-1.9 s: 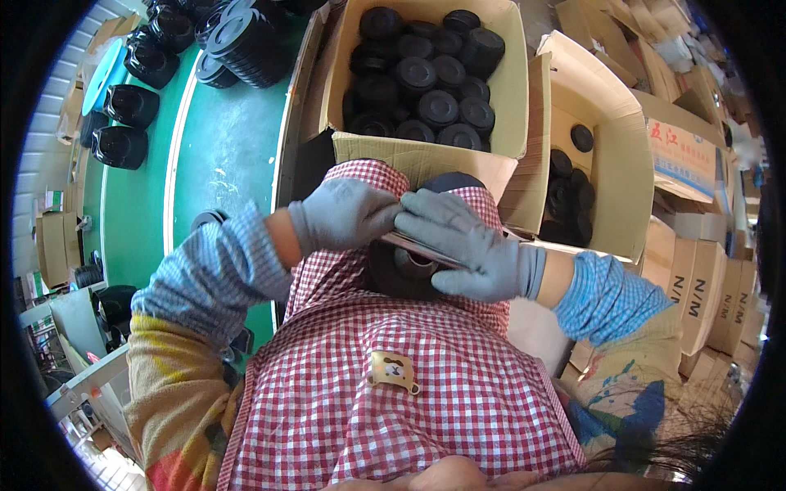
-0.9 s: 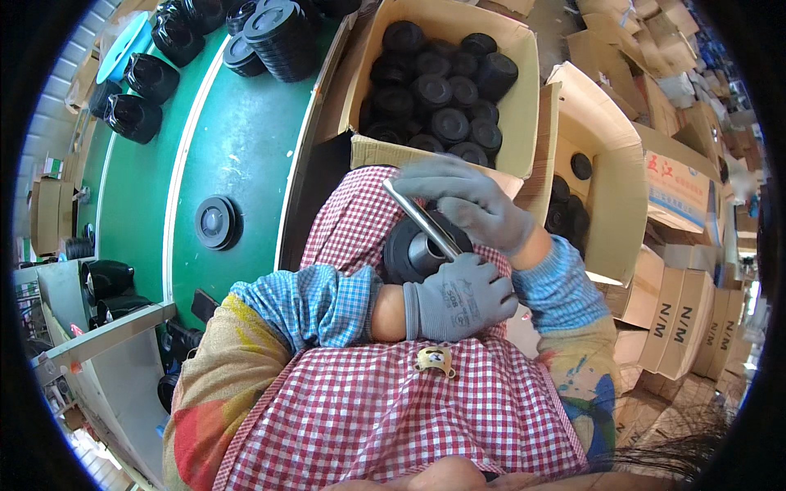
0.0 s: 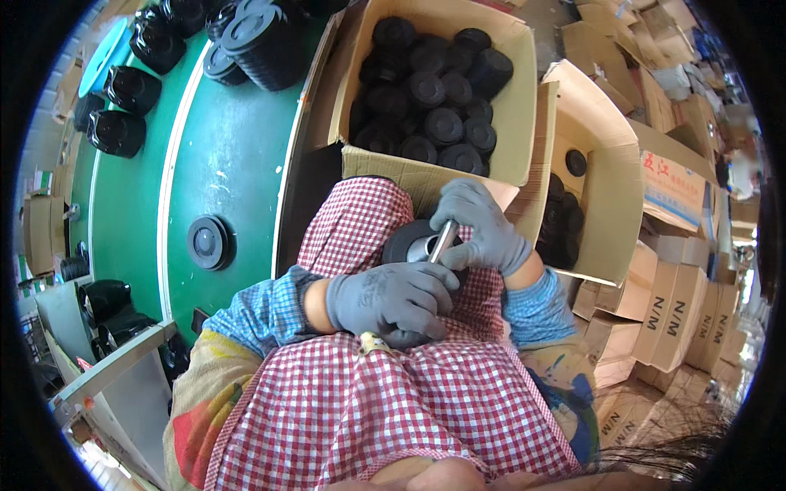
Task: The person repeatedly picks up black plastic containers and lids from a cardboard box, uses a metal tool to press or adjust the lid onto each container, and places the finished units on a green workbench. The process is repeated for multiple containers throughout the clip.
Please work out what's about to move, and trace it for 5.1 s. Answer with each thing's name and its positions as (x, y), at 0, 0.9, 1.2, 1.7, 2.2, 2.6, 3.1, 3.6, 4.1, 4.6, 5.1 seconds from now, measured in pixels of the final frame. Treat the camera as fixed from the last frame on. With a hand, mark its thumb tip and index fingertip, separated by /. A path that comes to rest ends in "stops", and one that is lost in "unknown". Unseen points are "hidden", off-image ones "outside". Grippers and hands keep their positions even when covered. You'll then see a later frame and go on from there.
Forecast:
metal T-handle wrench: (438, 245) (532, 197) (400, 138) (249, 166) (235, 164) stops
glossy black thermos jug: (408, 249) (398, 242) (202, 170) (138, 125) (139, 108) stops
glossy black thermos jug: (106, 298) (106, 298) (106, 298) (106, 298) (106, 298) (96, 306) (126, 145) (416, 278) (422, 282) (422, 273) (433, 289)
round black plastic lid: (248, 29) (248, 29) (248, 29) (248, 29) (248, 29) (248, 29) (248, 29) (248, 29) (248, 29) (260, 26) (437, 230)
left hand: (426, 338)/(437, 331) (351, 277)/(361, 268) (199, 219)/(192, 210) (139, 133)/(140, 137) (128, 163)/(109, 168) (101, 293)/(93, 298) (134, 194)/(121, 184) (375, 233)/(410, 234) (314, 141)/(318, 118) (262, 53)/(249, 29) (383, 231)/(405, 186)
right hand: (433, 257)/(445, 225) (533, 194)/(510, 196) (414, 161)/(414, 158) (275, 180)/(281, 171) (262, 173)/(272, 156) (319, 174)/(319, 161) (413, 182)/(408, 161) (454, 266)/(454, 234) (427, 265)/(439, 247) (434, 254)/(433, 227) (492, 197)/(450, 188)

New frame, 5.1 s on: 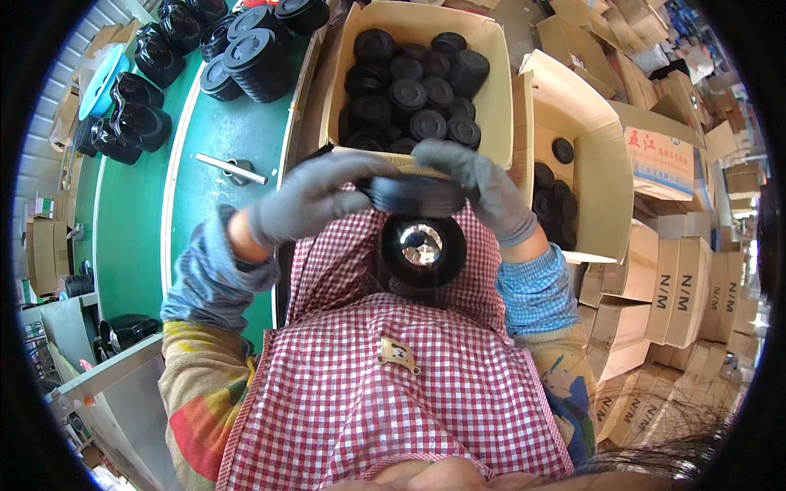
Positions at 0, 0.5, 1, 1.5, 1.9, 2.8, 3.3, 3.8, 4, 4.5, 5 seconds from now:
glossy black thermos jug: (419, 255) (418, 289) (412, 283) (440, 278) (414, 279) (448, 234) (399, 266) (395, 270) (416, 265) (413, 273) (412, 261)
round black plastic lid: (415, 195) (428, 263) (416, 256) (443, 255) (420, 247) (445, 225) (395, 242) (390, 242) (422, 239) (417, 242) (411, 243)
left hand: (365, 199)/(384, 162) (412, 239)/(426, 236) (405, 230)/(420, 224) (432, 291)/(436, 207) (424, 259)/(415, 182) (461, 208)/(453, 203) (457, 215)/(449, 209) (443, 184)/(434, 176) (376, 233)/(387, 188) (389, 279)/(418, 241) (221, 172)/(223, 164)
right hand: (465, 163)/(428, 165) (441, 249)/(439, 247) (431, 254)/(433, 245) (446, 258)/(445, 210) (439, 290)/(429, 235) (393, 298)/(358, 273) (425, 289)/(394, 247) (407, 290)/(386, 247) (444, 306)/(444, 242) (419, 291)/(424, 247) (485, 238)/(487, 210)

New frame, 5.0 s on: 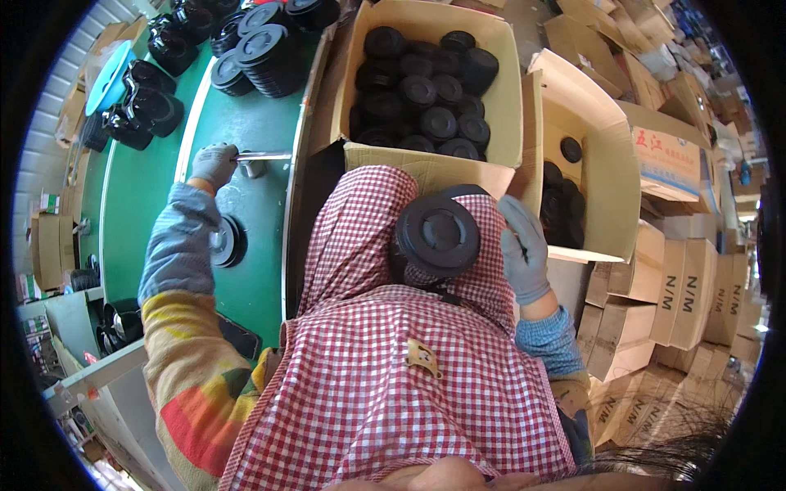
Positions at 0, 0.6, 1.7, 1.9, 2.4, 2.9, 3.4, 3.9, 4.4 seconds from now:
metal T-handle wrench: (253, 161) (451, 221) (463, 224) (442, 218) (442, 207) (456, 192) (522, 165) (529, 192) (305, 142)
glossy black thermos jug: (431, 254) (431, 254) (431, 254) (431, 254) (431, 254) (431, 254) (412, 243) (404, 224) (169, 158)
round black plastic lid: (438, 231) (438, 231) (438, 231) (438, 231) (438, 231) (438, 231) (414, 213) (397, 170) hidden
left hand: (234, 162)/(236, 155) (421, 224)/(422, 200) (433, 212)/(451, 192) (484, 314)/(506, 296) (483, 301)/(482, 291) (423, 256)/(417, 262) (405, 301)/(429, 302) (371, 256)/(381, 250) (162, 190)/(158, 189)
right hand: (499, 231)/(501, 204) (467, 225)/(456, 193) (493, 237)/(433, 182) (518, 201)/(434, 175) (433, 175)/(428, 195) (459, 214)/(464, 192) (529, 186)/(509, 185) (533, 210)/(519, 204) (354, 157)/(349, 145)

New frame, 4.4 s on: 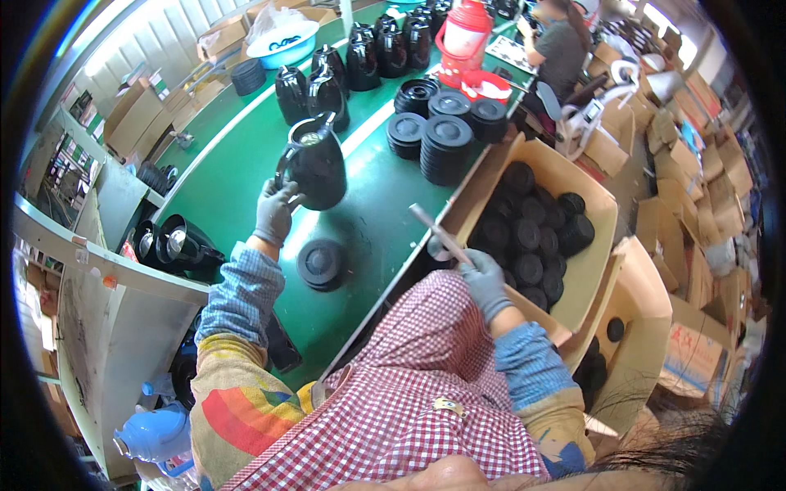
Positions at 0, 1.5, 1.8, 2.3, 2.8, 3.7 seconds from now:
metal T-handle wrench: (442, 239) (387, 209) stops
glossy black thermos jug: (316, 164) (284, 120) stops
glossy black thermos jug: (188, 247) (234, 198) (472, 257) (491, 372) (487, 384) (501, 386)
round black plastic lid: (448, 131) (448, 131) (448, 131) (448, 131) (445, 133) (528, 364)
left hand: (294, 186)/(290, 181) (245, 217)/(235, 204) (423, 281)/(429, 270) (459, 369)/(471, 364) (452, 165)/(446, 135) (523, 341)/(531, 343)
right hand: (466, 271)/(465, 258) (518, 295)/(511, 285) (558, 330)/(555, 314) (506, 376)/(509, 352) (488, 397)/(490, 369) (546, 367)/(529, 356)

